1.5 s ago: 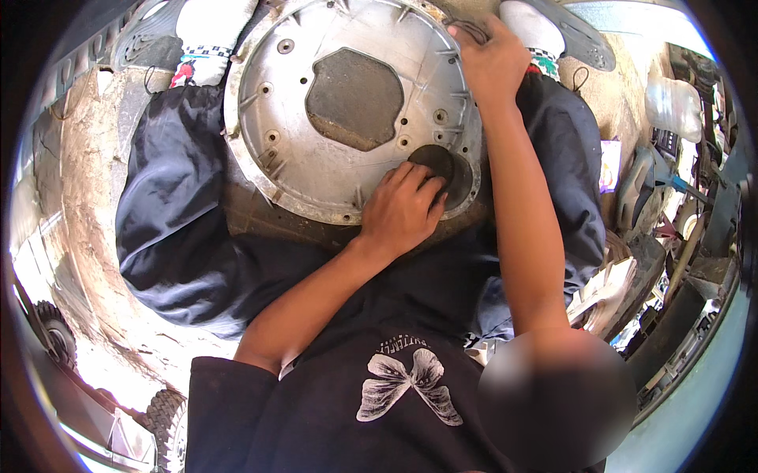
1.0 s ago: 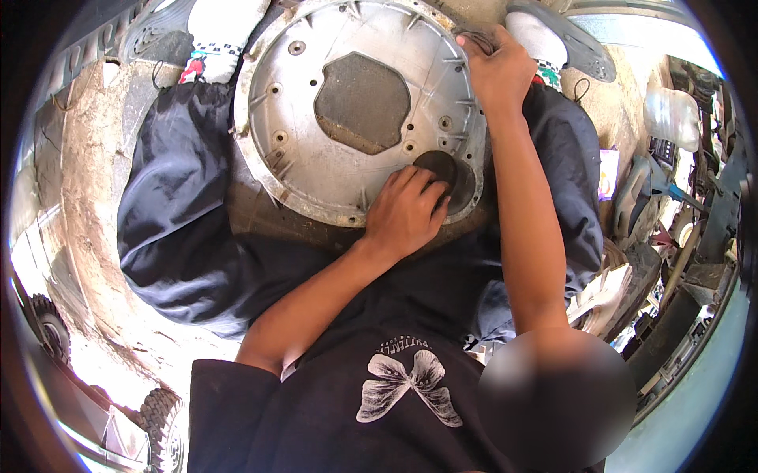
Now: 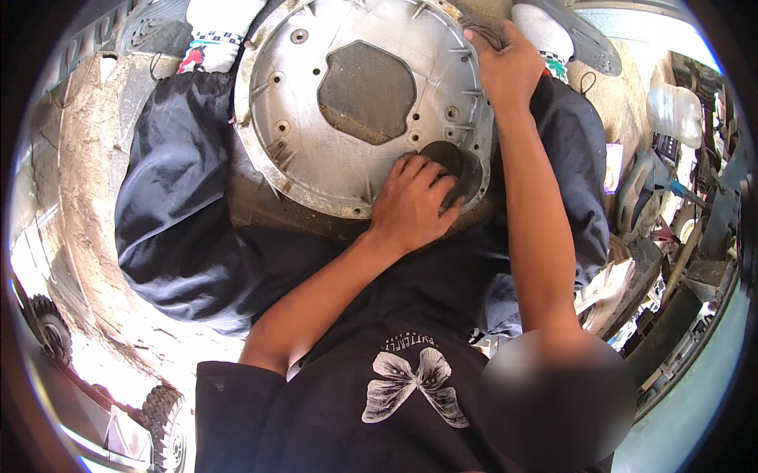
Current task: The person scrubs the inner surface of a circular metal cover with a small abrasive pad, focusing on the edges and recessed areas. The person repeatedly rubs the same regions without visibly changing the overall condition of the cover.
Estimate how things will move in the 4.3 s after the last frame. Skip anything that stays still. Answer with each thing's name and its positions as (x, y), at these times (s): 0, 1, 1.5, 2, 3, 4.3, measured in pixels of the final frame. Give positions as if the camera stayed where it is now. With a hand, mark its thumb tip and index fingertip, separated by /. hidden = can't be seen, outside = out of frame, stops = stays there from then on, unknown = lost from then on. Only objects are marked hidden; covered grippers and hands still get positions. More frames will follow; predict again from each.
round silver metal cover: (366, 97) (368, 97) (368, 96) (388, 88) (397, 89) (390, 86)
reddish-brown abrasive pad: hidden (421, 193) (293, 201) hidden hidden hidden
small thin scraper blade: (487, 35) (505, 146) (472, 145) (490, 161) (451, 176) (456, 182)
left hand: (455, 198)/(452, 178) (442, 184)/(447, 166) (315, 205)/(315, 174) (357, 199)/(353, 177) (399, 195)/(398, 164) (406, 197)/(401, 174)
right hand: (467, 24)/(485, 17) (483, 129)/(499, 120) (453, 138)/(456, 123) (469, 155)/(478, 138) (442, 176)/(450, 162) (449, 177)/(454, 166)

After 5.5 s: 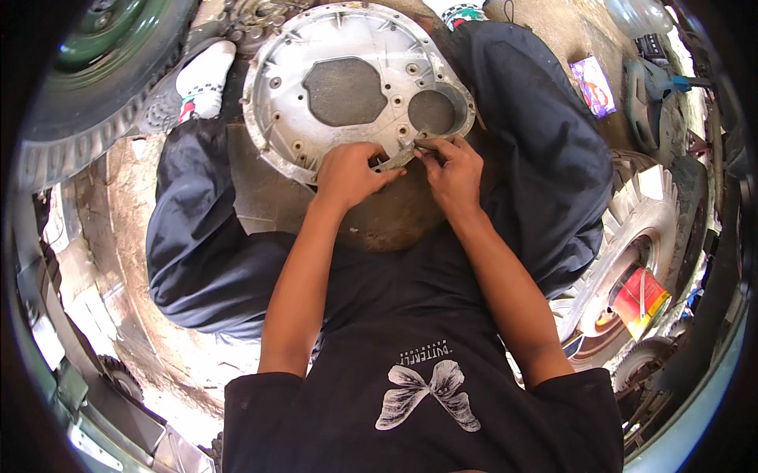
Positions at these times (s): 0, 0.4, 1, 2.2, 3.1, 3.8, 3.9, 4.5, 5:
small thin scraper blade: (426, 149) (432, 144) (432, 146) (437, 149) (442, 141) (431, 144) stops
left hand: (401, 176)/(381, 158) (406, 180)/(388, 167) (406, 181)/(385, 168) (405, 180)/(387, 167) (405, 180)/(388, 168) (404, 173)/(386, 168) (402, 169)/(386, 167) (399, 159)/(385, 167) (396, 158)/(383, 168)
right hand: (418, 152)/(421, 137) (427, 148)/(429, 136) (428, 146)/(431, 135) (435, 148)/(437, 137) (435, 142)/(439, 132) (427, 145)/(432, 135) (427, 148)/(431, 137) stops

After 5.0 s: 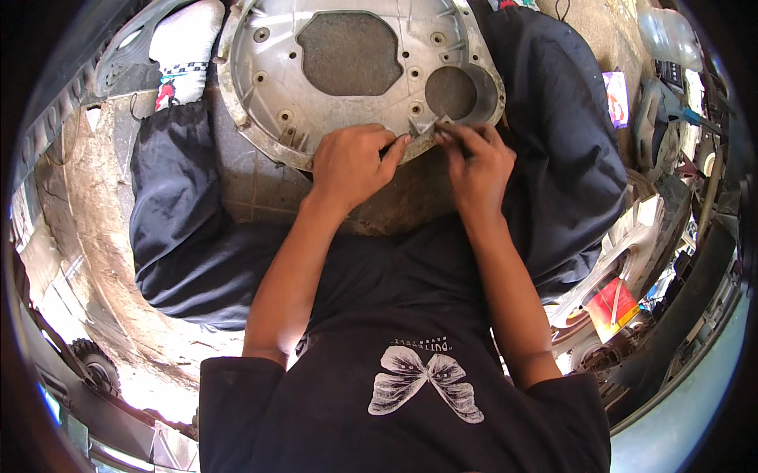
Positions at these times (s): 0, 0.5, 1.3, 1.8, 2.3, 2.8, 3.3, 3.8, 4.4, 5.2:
reddish-brown abrasive pad: hidden hidden hidden (367, 112) (378, 98) (386, 107) stops
small thin scraper blade: (445, 132) (440, 140) (440, 142) (437, 134) (435, 122) (434, 123) (432, 125) (428, 135) (420, 127) (420, 141)
left hand: (405, 138)/(386, 145) (402, 136)/(385, 144) (397, 132)/(382, 139) (386, 118)/(378, 84) (386, 110)/(376, 77) (388, 115)/(389, 99) (380, 119)/(389, 103) (370, 125)/(388, 98) (369, 127)/(388, 98) (376, 131)/(389, 105)
right hand: (441, 134)/(444, 122) (433, 137)/(437, 124) (431, 136)/(437, 126) (431, 139)/(436, 130) (433, 132)/(438, 120) (430, 132)/(435, 121) (431, 138)/(436, 126) (428, 143)/(431, 130) (422, 138)/(426, 125) (422, 162)/(427, 150)

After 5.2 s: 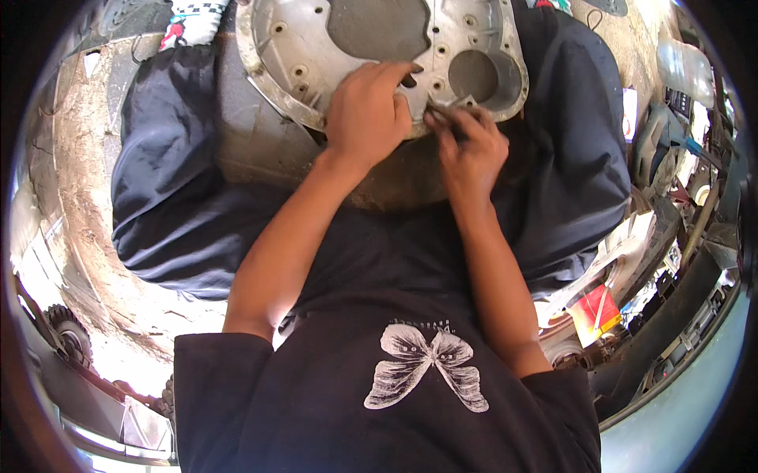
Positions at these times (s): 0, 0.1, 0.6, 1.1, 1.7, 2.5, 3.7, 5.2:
reddish-brown abrasive pad: (409, 82) (407, 79) (405, 71) (402, 68) (396, 66) (393, 58) (399, 73) (400, 71)
small thin scraper blade: (436, 116) (437, 133) (431, 111) (428, 113) (418, 115) (412, 115) (438, 133) (444, 129)
left hand: (395, 98)/(413, 74) (392, 89)/(409, 65) (388, 90)/(412, 61) (383, 83)/(409, 54) (379, 82)/(402, 44) (379, 74)/(397, 37) (383, 80)/(405, 46) (384, 81)/(404, 53)
right hand: (435, 138)/(441, 126) (431, 125)/(436, 114) (431, 118)/(433, 105) (424, 125)/(428, 112) (415, 125)/(417, 114) (409, 125)/(412, 114) (431, 131)/(436, 121) (452, 129)/(453, 113)

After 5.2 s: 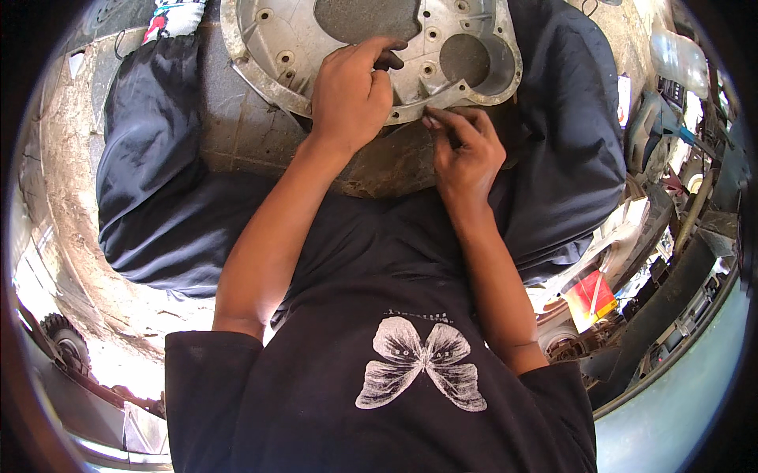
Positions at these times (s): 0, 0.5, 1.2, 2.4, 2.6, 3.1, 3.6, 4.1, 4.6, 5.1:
round silver metal cover: (370, 17) (370, 17) (371, 17) (387, 9) (387, 9) (370, 9) (392, 4) outside stops
reddish-brown abrasive pad: (388, 60) (389, 61) (389, 61) (356, 113) (332, 109) (389, 99) (370, 61) (370, 56) (383, 54) (414, 49)
small thin scraper blade: (435, 119) (442, 113) (481, 92) (435, 107) (424, 110) (425, 85) (425, 60) (424, 35) (429, 41) (445, 38)
left hand: (372, 71)/(392, 41) (373, 73)/(394, 43) (368, 73)/(394, 43) (365, 113)/(348, 92) (351, 92)/(336, 91) (396, 102)/(394, 79) (381, 64)/(364, 36) (365, 56)/(355, 35) (346, 72)/(356, 67) (415, 102)/(403, 23)
right hand: (443, 119)/(444, 103) (454, 110)/(459, 96) (466, 102)/(469, 89) (363, 136)/(376, 91) (398, 111)/(409, 70) outside outside (405, 54)/(398, 26) (421, 44)/(439, 27) (432, 34)/(454, 18)

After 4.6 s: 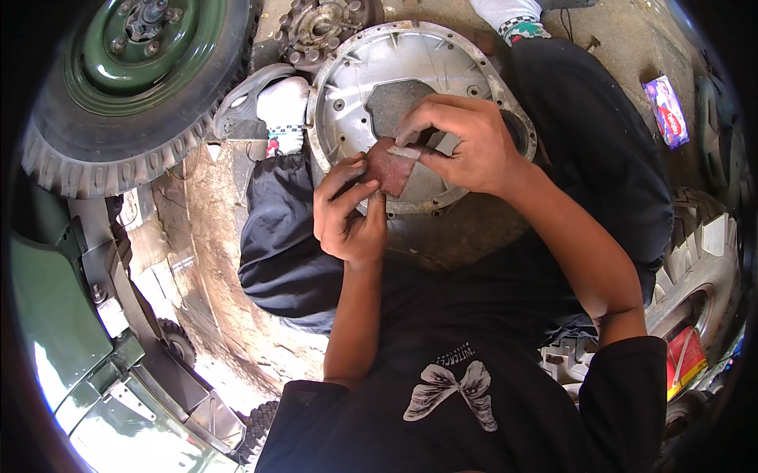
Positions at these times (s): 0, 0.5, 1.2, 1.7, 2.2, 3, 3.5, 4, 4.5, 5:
reddish-brown abrasive pad: (388, 167) (396, 161) (390, 146) (436, 189) (465, 183) (466, 194) (483, 172) (471, 189) (478, 166) (465, 187)
small thin scraper blade: (412, 149) (416, 145) (431, 134) (487, 71) hidden hidden hidden hidden hidden hidden
left hand: (379, 180)/(372, 180) (414, 194)/(379, 149) (403, 129)/(403, 134) (437, 191)/(436, 177) (465, 189)/(467, 179) (464, 197)/(470, 185) (480, 178)/(483, 168) (475, 184)/(471, 179) (482, 171)/(474, 168) (473, 182)/(465, 178)
right hand: (413, 151)/(409, 139) (412, 144)/(410, 132) (418, 144)/(404, 128) (469, 71)/(475, 54) (461, 76)/(464, 55) (460, 79)/(465, 49) (458, 76)/(465, 45) unknown

